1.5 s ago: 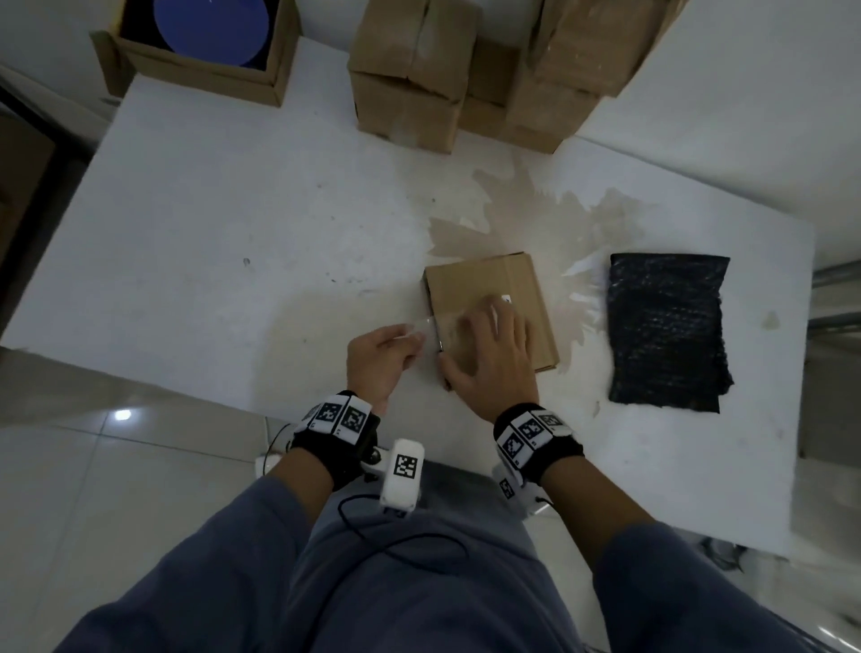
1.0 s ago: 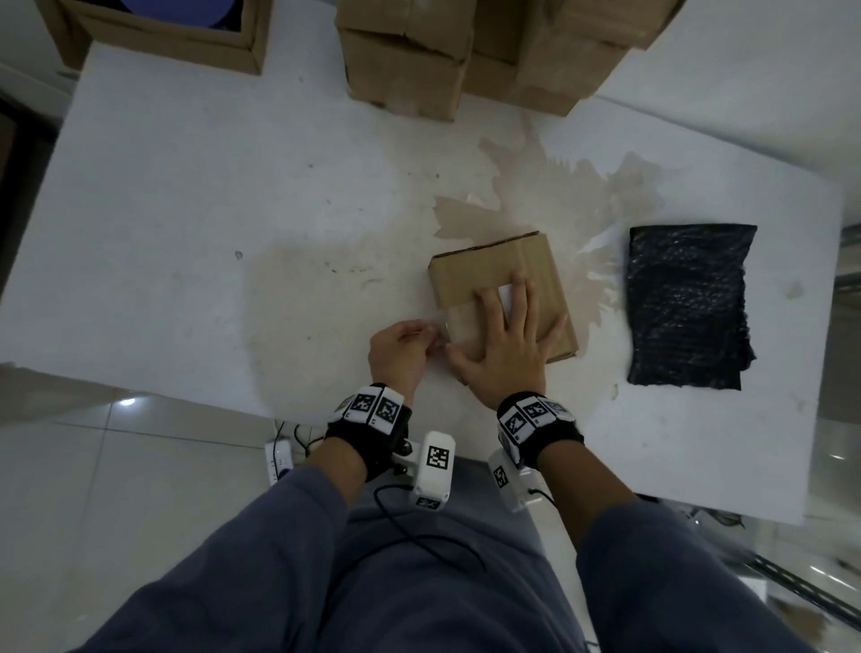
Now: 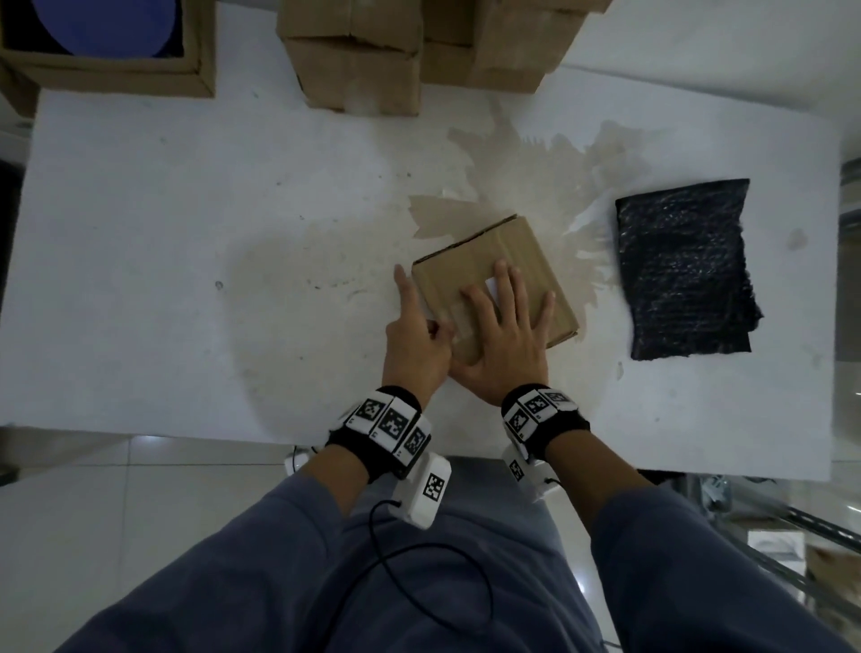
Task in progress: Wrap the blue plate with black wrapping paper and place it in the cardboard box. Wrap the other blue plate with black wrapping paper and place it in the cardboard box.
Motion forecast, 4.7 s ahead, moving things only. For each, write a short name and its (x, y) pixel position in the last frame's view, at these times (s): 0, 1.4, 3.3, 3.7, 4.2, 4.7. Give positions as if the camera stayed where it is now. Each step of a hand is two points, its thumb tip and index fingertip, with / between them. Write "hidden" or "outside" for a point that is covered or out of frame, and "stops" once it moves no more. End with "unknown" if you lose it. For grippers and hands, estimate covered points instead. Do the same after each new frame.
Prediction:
cardboard box with white label: (494, 291) (493, 258) outside stops
left hand: (444, 319)/(394, 265) (450, 336)/(456, 236) unknown
right hand: (440, 346)/(469, 292) (499, 268)/(553, 247) unknown

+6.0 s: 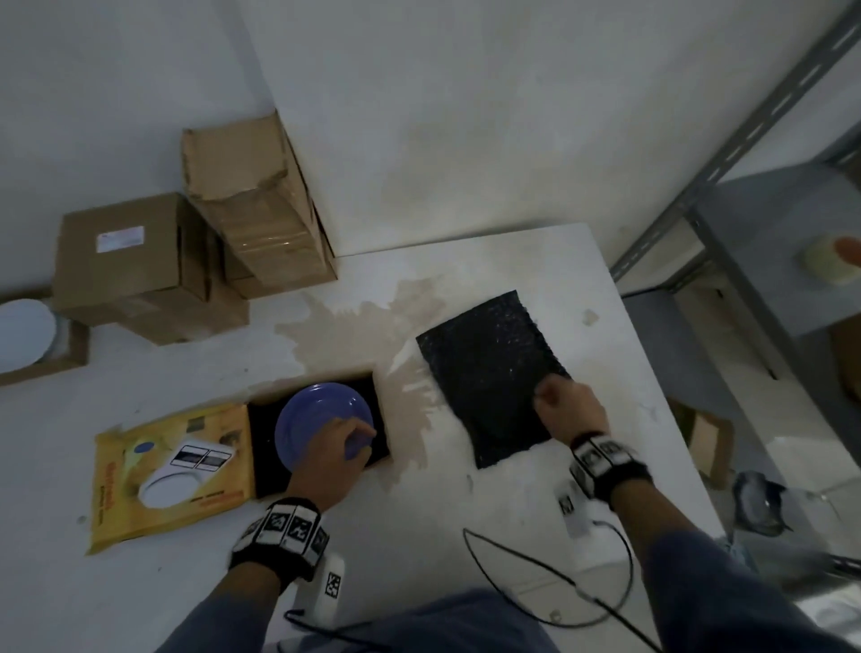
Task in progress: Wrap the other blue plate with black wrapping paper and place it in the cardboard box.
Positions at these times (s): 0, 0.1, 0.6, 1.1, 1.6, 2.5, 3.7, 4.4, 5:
cardboard box with yellow inner lid: (318, 434) (318, 433) (316, 435) (250, 447) stops
blue plate: (323, 427) (330, 425) (339, 413) (372, 410) hidden hidden hidden hidden hidden
black wrapping sheet: (494, 377) (486, 377) (497, 379) (450, 352) (346, 394) (330, 434) stops
left hand: (366, 452)/(374, 438) (374, 453)/(384, 440) (387, 430)/(396, 417) (424, 315)/(414, 324) (257, 381)/(258, 379) (238, 425)/(222, 406) (276, 476)/(282, 400) (293, 482)/(296, 392) (294, 484)/(299, 385)
right hand: (541, 405)/(539, 399) (519, 362)/(522, 348) (496, 310)/(507, 306) (453, 322)/(457, 292) (397, 360)/(393, 348) (376, 399)/(376, 404) (358, 451)/(339, 383) stops

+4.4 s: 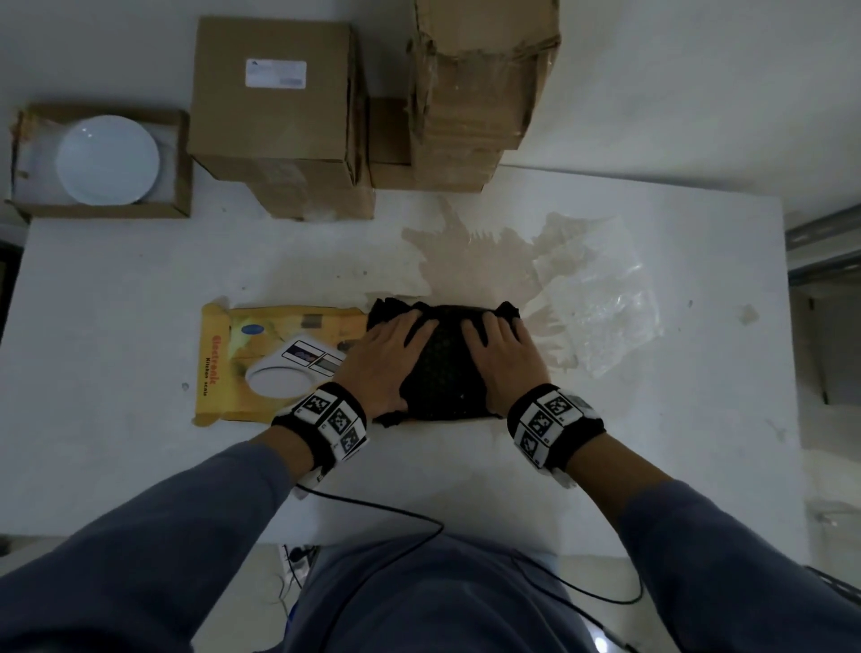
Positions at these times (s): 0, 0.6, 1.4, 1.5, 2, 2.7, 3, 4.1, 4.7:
left hand: (409, 411)/(428, 319) (406, 412)/(428, 310) (408, 398)/(429, 311) (407, 399)/(427, 310) (407, 401)/(420, 315) (396, 408)/(418, 322) (382, 408)/(415, 326) (427, 413)/(425, 324) (404, 407)/(411, 322)
right hand: (484, 393)/(472, 321) (479, 398)/(467, 315) (431, 372)/(458, 317) (434, 368)/(458, 321) (447, 365)/(474, 325) (499, 391)/(474, 318) (500, 392)/(472, 320) (476, 406)/(463, 325) (492, 393)/(469, 321)

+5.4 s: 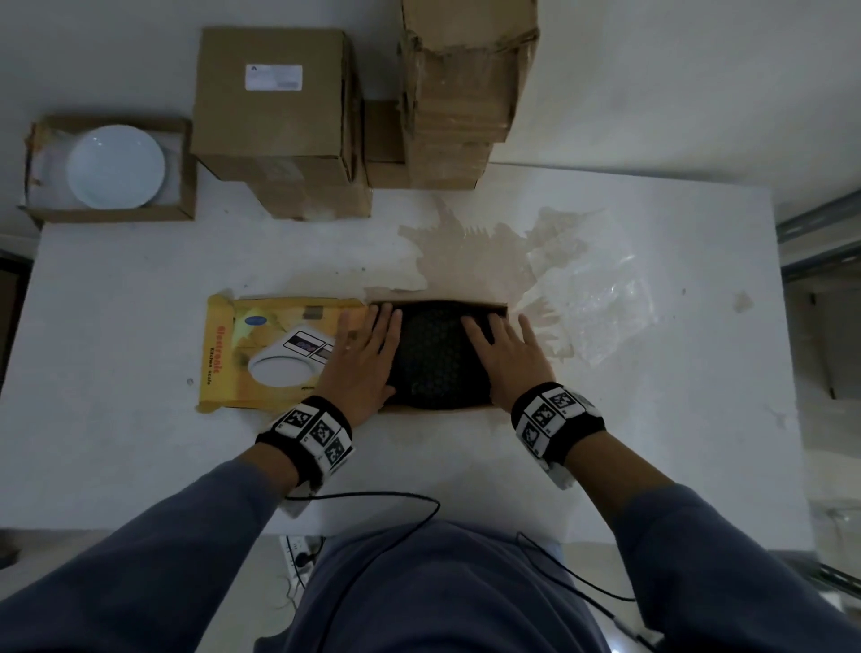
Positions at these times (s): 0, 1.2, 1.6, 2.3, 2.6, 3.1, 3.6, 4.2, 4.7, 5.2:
cardboard box with yellow inner lid: (367, 354) (388, 352) (390, 354) (364, 363) (344, 395) (331, 401) (314, 398) (345, 411) (367, 421) (362, 419)
black wrapping sheet: (437, 354) (441, 357) (441, 359) (396, 387) (368, 422) (346, 427) (337, 419) (352, 428) hidden hidden
left hand: (392, 386)/(393, 312) (397, 427)/(399, 405) (390, 416)/(398, 407) (350, 416)/(311, 385) (343, 456)/(287, 402) (253, 384)/(256, 382) (232, 402)/(226, 390) (245, 430)/(259, 417) (341, 463)/(321, 441) (375, 479)/(344, 467)
right hand: (489, 385)/(471, 313) (503, 400)/(500, 373) (486, 408)/(499, 386) (457, 403)/(454, 354) (426, 461)/(422, 398) (328, 500)/(357, 375) (332, 459)/(337, 355) (346, 328)/(323, 334) (406, 403)/(390, 373) (425, 407)/(421, 389)

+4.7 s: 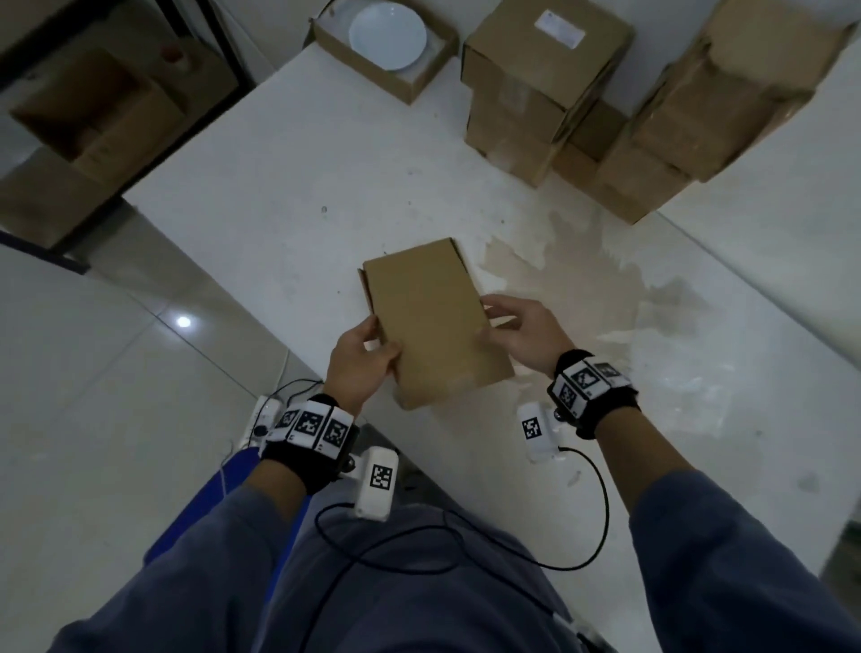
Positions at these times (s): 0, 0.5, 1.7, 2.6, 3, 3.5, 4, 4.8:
cardboard box with yellow inner lid: (435, 323) (427, 319) (427, 323) (425, 309) (425, 298) (426, 293) (442, 299) (434, 305)
left hand: (397, 336)/(392, 311) (407, 371)/(389, 347) (416, 398)/(395, 390) (415, 393)/(384, 347) (410, 377)/(380, 321) (417, 374)/(401, 332) (399, 355)/(426, 266) (423, 334)/(444, 268)
right hand: (477, 328)/(478, 301) (483, 348)/(488, 335) (491, 375)/(495, 367) (498, 360)/(495, 340) (503, 344)/(488, 312) (486, 343)/(488, 298) (461, 371)/(468, 275) (428, 342)/(462, 270)

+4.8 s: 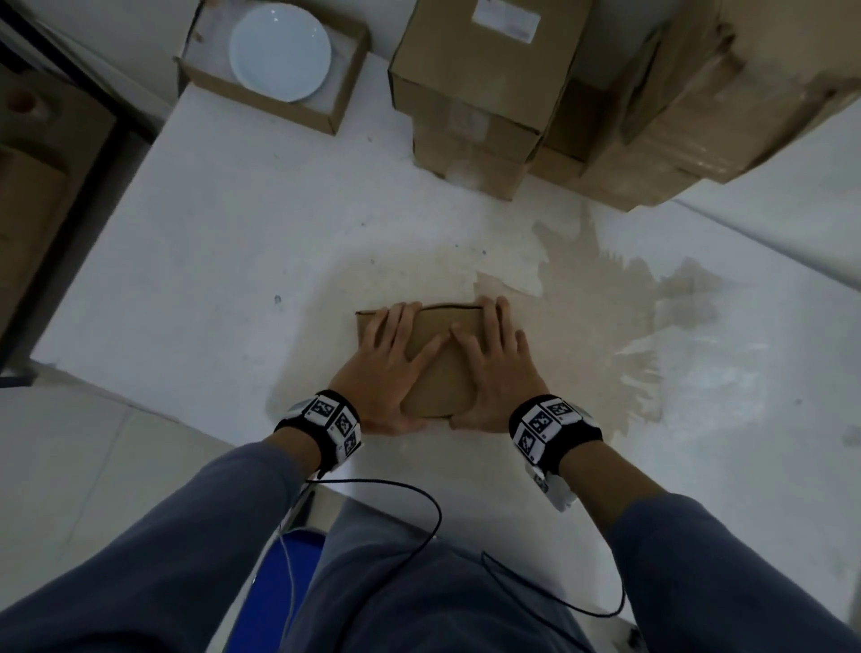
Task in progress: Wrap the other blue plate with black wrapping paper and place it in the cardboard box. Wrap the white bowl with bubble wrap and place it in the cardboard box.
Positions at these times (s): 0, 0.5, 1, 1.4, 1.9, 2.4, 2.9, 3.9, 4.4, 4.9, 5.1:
cardboard box with yellow inner lid: (433, 361) (430, 360) (434, 362) (444, 367) (438, 344) (376, 209) outside outside stops
shallow cardboard box with white lining: (274, 59) (274, 59) (274, 59) (274, 59) (274, 59) (274, 59) (274, 59) hidden hidden hidden (486, 334)
white bowl: (280, 51) (280, 51) (280, 51) (280, 51) (280, 51) (280, 51) (280, 51) hidden hidden hidden (494, 331)
left hand: (437, 421)/(437, 330) (440, 425)/(437, 331) (441, 421)/(437, 328) (396, 422)/(415, 379) (363, 379)/(367, 331) (259, 163)/(310, 192) (340, 163)/(348, 152) unknown
right hand: (444, 424)/(457, 326) (432, 419)/(446, 318) (433, 421)/(444, 318) (438, 432)/(474, 337) (415, 409)/(428, 297) (342, 292)/(394, 160) (460, 94)/outside unknown

